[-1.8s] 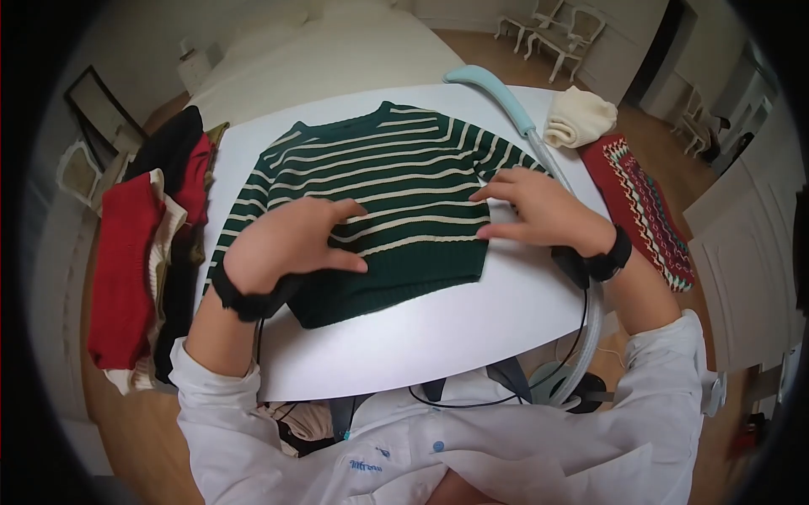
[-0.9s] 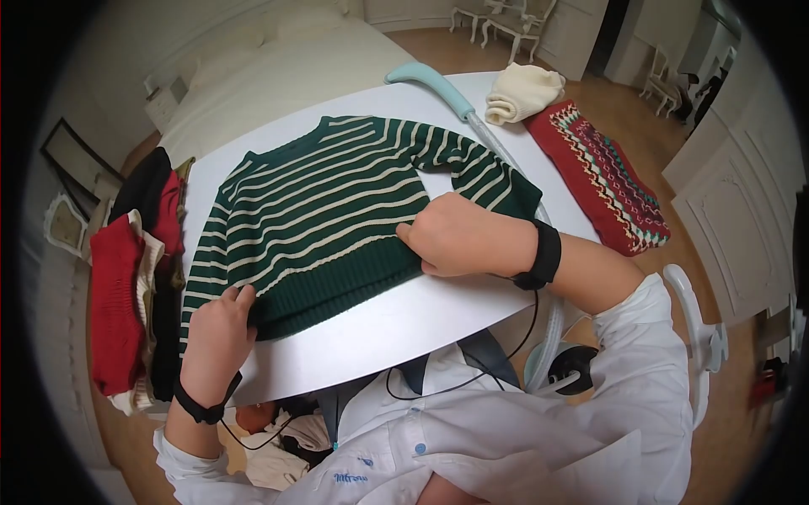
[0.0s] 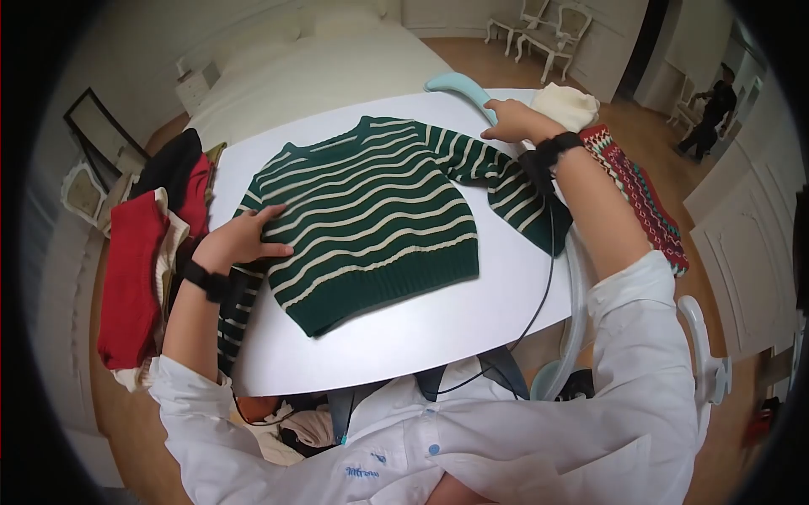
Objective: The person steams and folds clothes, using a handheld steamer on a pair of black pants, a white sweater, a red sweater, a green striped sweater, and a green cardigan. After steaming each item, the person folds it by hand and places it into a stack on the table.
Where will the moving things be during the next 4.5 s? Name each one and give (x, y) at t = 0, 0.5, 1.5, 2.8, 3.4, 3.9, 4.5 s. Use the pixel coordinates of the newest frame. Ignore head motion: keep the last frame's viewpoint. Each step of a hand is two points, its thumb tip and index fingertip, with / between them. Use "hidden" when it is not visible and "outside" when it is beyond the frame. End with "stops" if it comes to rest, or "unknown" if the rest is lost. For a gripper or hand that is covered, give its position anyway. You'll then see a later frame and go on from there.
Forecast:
light blue handheld steamer: (465, 86) (469, 84) (425, 127) (381, 112) (329, 144) (278, 139) (281, 134)
left hand: (288, 254)/(282, 206) (321, 222)/(355, 193) (307, 215)/(299, 179) (300, 214)/(279, 171) (292, 209)/(261, 168) (294, 214)/(247, 170) (272, 184)/(257, 174)
right hand: (482, 138)/(484, 107) (491, 110)/(498, 94) (504, 145)/(466, 113) (441, 113)/(405, 94) (397, 135)/(356, 119) (316, 153)/(294, 126) (321, 146)/(299, 122)

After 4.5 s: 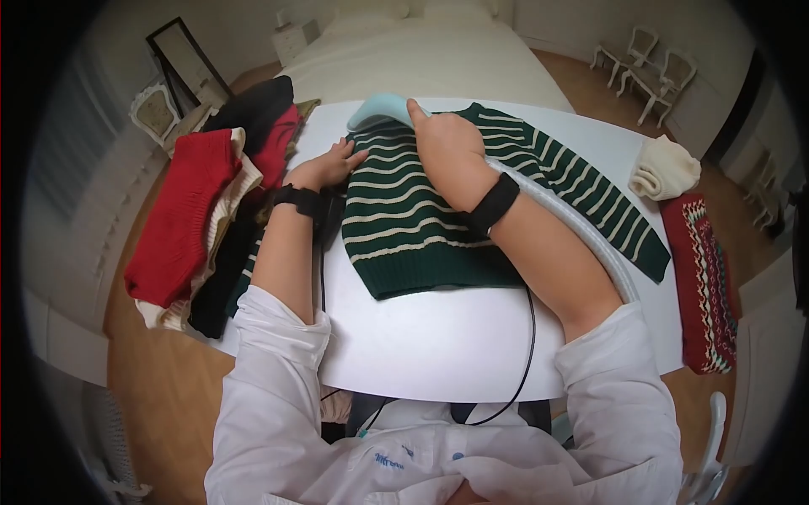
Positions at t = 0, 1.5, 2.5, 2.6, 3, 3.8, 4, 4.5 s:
light blue handheld steamer: (389, 107) (407, 144) (424, 154) (407, 161) (456, 191) (456, 244) (457, 270) (423, 266)
left hand: (366, 156)/(350, 141) (357, 165)/(368, 142) (360, 170)/(370, 146) (357, 170)/(368, 147) stops
right hand: (436, 134)/(416, 100) (525, 167)/(451, 125) (541, 191)/(476, 136) (522, 184)/(455, 137) (584, 204)/(512, 166) (604, 272)/(523, 217) (607, 298)/(526, 247) (569, 287)/(486, 235)

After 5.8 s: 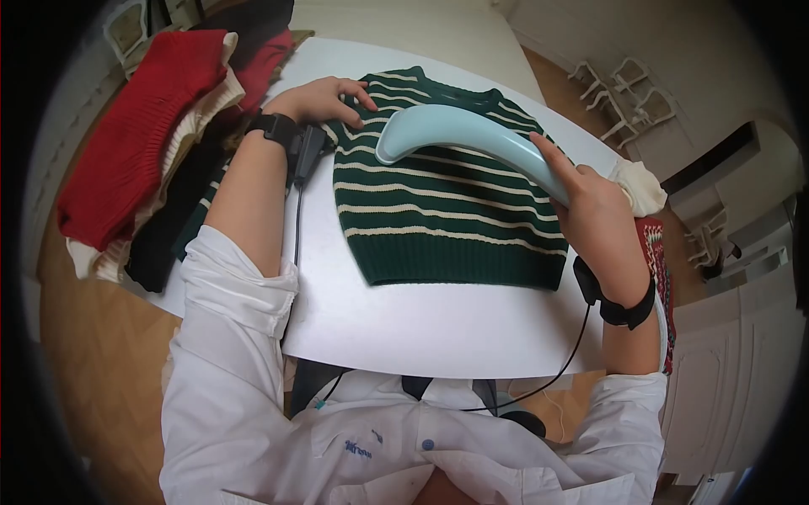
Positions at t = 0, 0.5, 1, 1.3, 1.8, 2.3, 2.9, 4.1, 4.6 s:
light blue handheld steamer: (465, 130) (554, 242) (479, 241) (535, 248) (600, 240) (542, 165) (574, 214) (564, 188) (574, 253)
left hand: (355, 129)/(372, 111) (355, 128)/(371, 111) (356, 128)/(373, 112) (354, 126)/(369, 111) (355, 126)/(370, 111) (348, 115)/(358, 107) (446, 194)/(463, 175) (440, 200)/(450, 187) (444, 198)/(450, 182)
right hand: (570, 200)/(539, 140) (644, 309)/(632, 250) (598, 289)/(565, 231) (639, 298)/(614, 244) (663, 314)/(662, 259) (621, 248)/(607, 194) (629, 285)/(638, 230) (626, 270)/(619, 212) (642, 338)/(642, 279)

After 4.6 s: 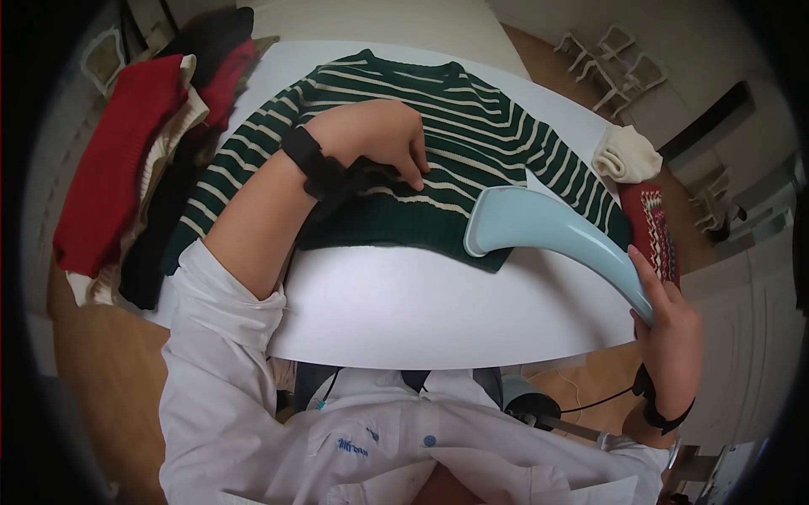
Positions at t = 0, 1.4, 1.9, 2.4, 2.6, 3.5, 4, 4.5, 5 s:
light blue handheld steamer: (559, 227) (483, 86) hidden hidden hidden (517, 102) (602, 169) (585, 187) (515, 105)
left hand: (413, 183)/(419, 166) (344, 133)/(362, 101) unknown
right hand: (643, 315)/(637, 249) (553, 105)/(548, 92) unknown

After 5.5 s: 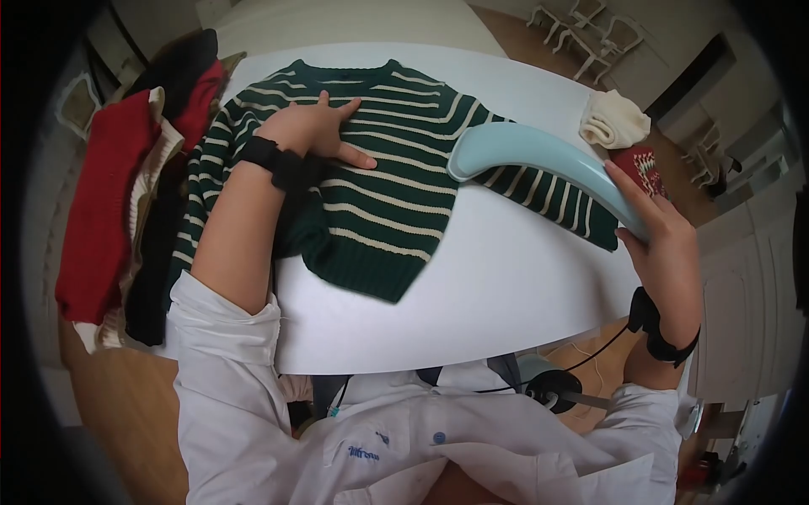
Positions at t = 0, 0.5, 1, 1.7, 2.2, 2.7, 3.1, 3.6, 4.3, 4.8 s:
green striped sweater: (367, 172) (367, 172) (367, 172) (367, 172) (367, 172) (367, 172) (367, 172) (367, 172) (449, 214) (439, 212)
light blue handheld steamer: (546, 150) (495, 105) (517, 119) (577, 169) (553, 149) (646, 245) (632, 231) (660, 251) (577, 133) (546, 155)
right hand: (629, 234)/(612, 167) (582, 177)/(553, 113) (606, 189)/(577, 122) (651, 239)/(637, 181) (629, 226)/(611, 164) (697, 321)/(698, 270) (688, 313)/(687, 257) (702, 331)/(706, 275) (650, 229)/(648, 163) (624, 225)/(607, 167)

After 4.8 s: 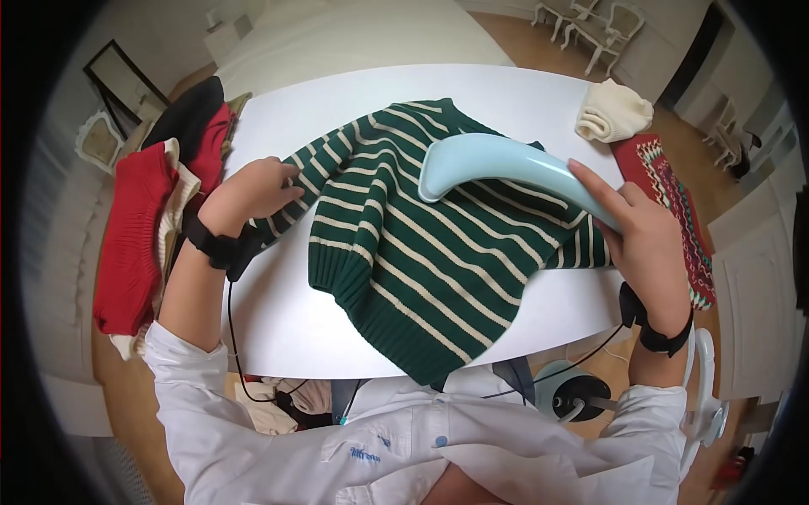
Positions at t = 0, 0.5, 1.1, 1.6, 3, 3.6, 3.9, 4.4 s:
green striped sweater: (436, 227) (449, 224) (458, 217) stops
light blue handheld steamer: (516, 162) (579, 182) (557, 163) (397, 109) (384, 100) (291, 97) (309, 96) (273, 98)
left hand: (299, 187)/(295, 172) (351, 145)/(354, 117) (444, 278)/(455, 216) (447, 286)/(456, 223) unknown
right hand: (611, 222)/(578, 164) (660, 271)/(642, 206) (645, 232)/(612, 167) (494, 144)/(437, 91) (480, 121)/(421, 77) (367, 82)/(318, 73) (392, 85)/(338, 73) (327, 97)/(308, 83)

